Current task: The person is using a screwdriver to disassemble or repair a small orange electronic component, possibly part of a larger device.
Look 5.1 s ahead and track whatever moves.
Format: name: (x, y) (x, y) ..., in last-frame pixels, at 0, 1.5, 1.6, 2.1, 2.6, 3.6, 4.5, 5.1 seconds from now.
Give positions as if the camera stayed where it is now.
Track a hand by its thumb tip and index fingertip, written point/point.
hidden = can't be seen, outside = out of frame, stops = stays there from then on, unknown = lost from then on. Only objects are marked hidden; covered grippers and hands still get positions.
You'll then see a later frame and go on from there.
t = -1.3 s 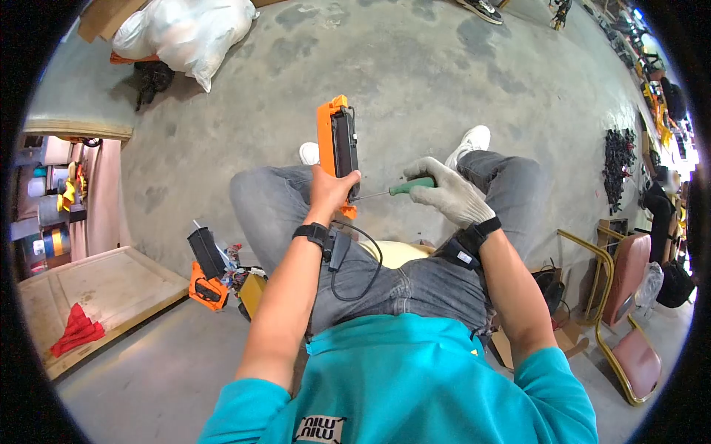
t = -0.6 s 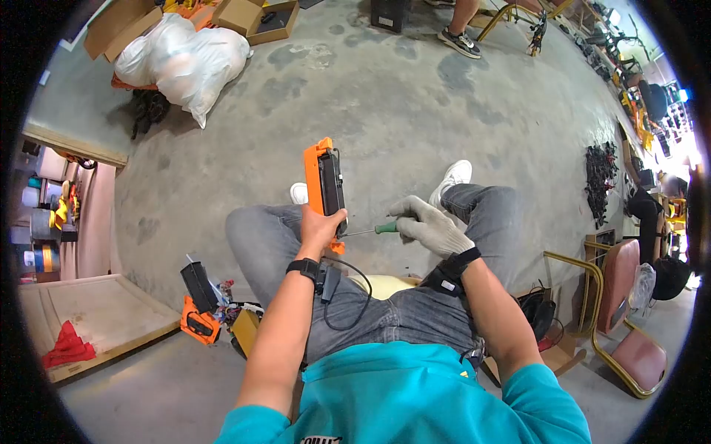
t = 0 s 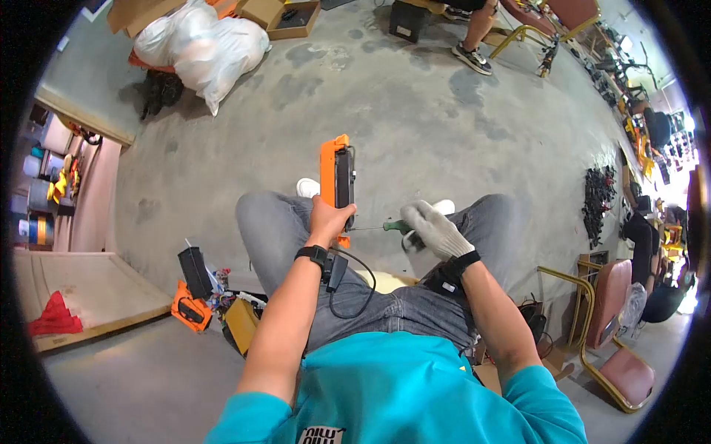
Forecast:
orange and black plastic device: (338, 183) (333, 188) (331, 188) (331, 188) (332, 188) (343, 192) stops
green-handled screwdriver: (393, 225) (389, 228) (390, 227) (391, 222) (400, 219) (352, 232) (387, 216) (425, 187)
left hand: (351, 207)/(328, 202) (348, 212)/(325, 207) (347, 211)/(326, 206) (346, 211)/(325, 206) (347, 210)/(332, 206) (357, 211)/(353, 208) stops
right hand: (402, 220)/(402, 213) (400, 223)/(401, 221) (399, 221)/(398, 217) (402, 219)/(402, 217) (411, 217)/(408, 213) (354, 239)/(358, 228) (375, 225)/(377, 231) (410, 192)/(407, 203)

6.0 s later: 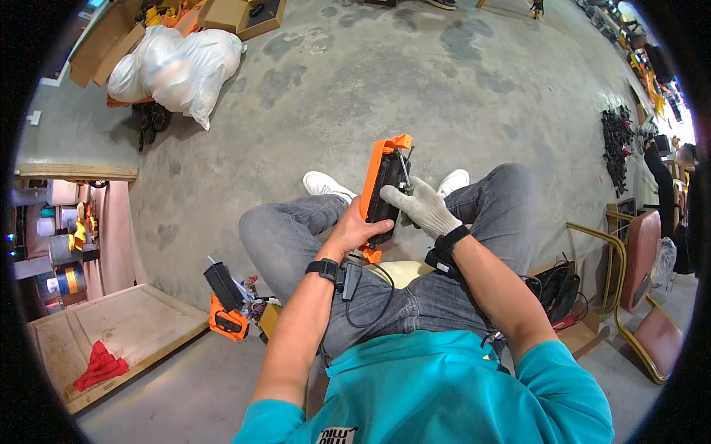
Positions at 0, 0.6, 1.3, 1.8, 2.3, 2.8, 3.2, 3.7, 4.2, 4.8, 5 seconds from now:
orange and black plastic device: (384, 192) (377, 187) (374, 204) (374, 206) (356, 199) (352, 197) stops
green-handled screwdriver: (408, 186) (412, 182) (402, 196) (401, 199) (410, 193) (409, 201) stops
left hand: (391, 223)/(381, 201) (382, 217)/(378, 192) (382, 214)/(376, 187) (384, 220)/(380, 196) (372, 205)/(359, 184) (369, 201)/(352, 186) (368, 202)/(350, 187) (365, 201)/(351, 185) (368, 202)/(344, 187) stops
right hand: (382, 191)/(390, 191) (385, 189)/(395, 184) (380, 219)/(381, 189) (381, 223)/(382, 191) (406, 206)/(408, 183) (414, 210)/(408, 201) (412, 209)/(406, 202) (412, 209)/(406, 203) (410, 213)/(407, 206) (410, 203)/(408, 208) (411, 196)/(407, 204)

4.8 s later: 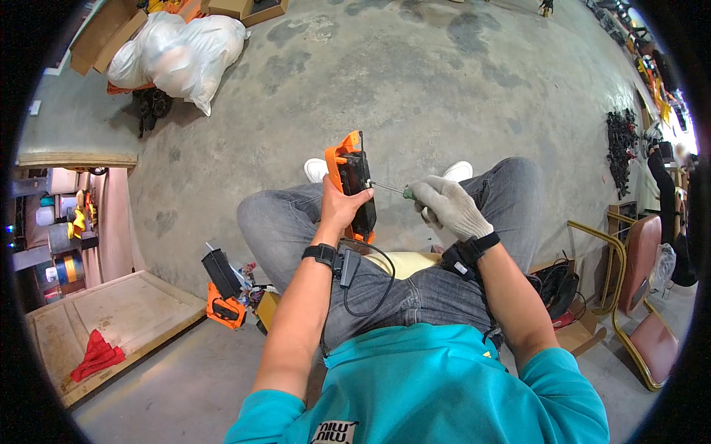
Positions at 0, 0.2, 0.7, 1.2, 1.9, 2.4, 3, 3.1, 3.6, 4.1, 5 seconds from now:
orange and black plastic device: (352, 185) (352, 184) (349, 185) (349, 187) (347, 186) (348, 187) (355, 193) (353, 194) (344, 206) (337, 202) (351, 193)
green-handled screwdriver: (410, 193) (410, 192) (410, 186) (423, 182) (457, 128) (494, 143) (592, 184) (565, 196) (493, 199) stops
black and red screwdriver: hidden hidden hidden hidden hidden hidden (485, 256) (485, 256) (485, 256) (473, 245) (442, 249)
left hand: (370, 191)/(346, 175) (368, 188)/(347, 174) (365, 187)/(350, 174) (362, 186)/(350, 175) (359, 185)/(350, 177) (362, 187)/(349, 175) (363, 190)/(354, 173) (362, 190)/(351, 172) (348, 198)/(335, 184) (344, 203)/(334, 190) (362, 199)/(352, 188)
right hand: (414, 192)/(411, 197) (415, 186)/(410, 193) (425, 176)/(416, 180) (426, 170)/(415, 179) (462, 139)/(451, 130) (516, 123)/(507, 118) (605, 166)/(596, 170) (574, 182)/(568, 190) (492, 220)/(486, 227) (472, 249)/(475, 250) (438, 256)/(440, 256)

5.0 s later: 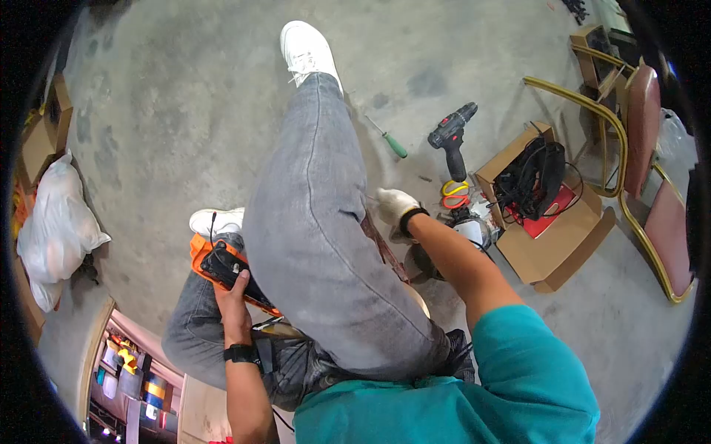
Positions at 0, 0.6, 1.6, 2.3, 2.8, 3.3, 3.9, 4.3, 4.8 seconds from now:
orange and black plastic device: (230, 272) (213, 306) (202, 329) (207, 313) (211, 318) (205, 318) (206, 317) (207, 315) (209, 310)
black and red screwdriver: (373, 200) hidden (254, 413) (250, 380) stops
left hand: (242, 272)/(228, 260) (218, 309)/(199, 289) (216, 335)/(190, 318) (222, 315)/(198, 305) (222, 318)/(197, 309) (219, 319)/(191, 309) (221, 318)/(195, 308) (221, 316)/(197, 306) (224, 312)/(197, 301)
right hand: (373, 209)/(377, 204) (428, 202)/(437, 196) (286, 398)/(248, 371) (278, 370)/(263, 340) (275, 370)/(267, 339) (277, 366)/(268, 338) (275, 368)/(266, 338) (275, 365)/(269, 336) (273, 362)/(282, 350)

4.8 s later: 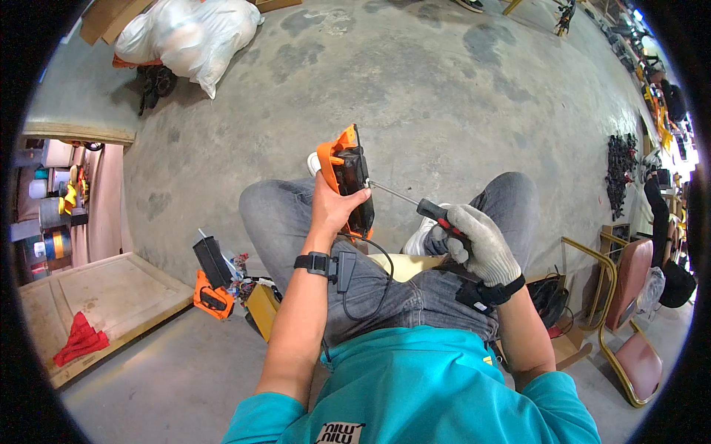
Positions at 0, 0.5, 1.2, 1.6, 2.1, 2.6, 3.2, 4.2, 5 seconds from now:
right hand: (453, 211)/(443, 222) (447, 221)/(444, 209) (456, 210)/(455, 203) (457, 206)/(451, 207) (455, 209)/(450, 204) (458, 204)/(453, 198) (459, 205)/(458, 197) stops

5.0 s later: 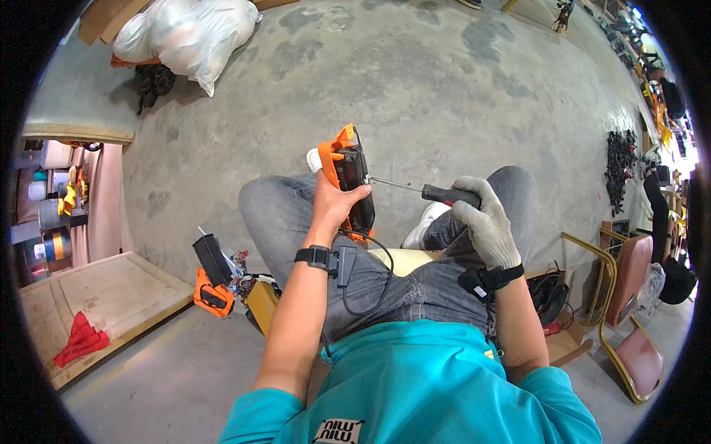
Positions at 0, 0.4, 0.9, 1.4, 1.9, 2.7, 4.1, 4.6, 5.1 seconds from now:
orange and black plastic device: (349, 180) (349, 180) (348, 180) (348, 180) (349, 180) (350, 180) (363, 184) stops
left hand: (366, 188)/(345, 169) (367, 189)/(345, 169) (367, 189)/(344, 169) (367, 189)/(345, 169) (367, 190)/(345, 170) (368, 189)/(348, 170) (370, 189)/(364, 168) stops
right hand: (460, 197)/(456, 187) (462, 195)/(457, 185) (458, 198)/(454, 187) (458, 201)/(453, 190) (460, 200)/(455, 189) (458, 206)/(453, 192) (469, 197)/(465, 185) stops

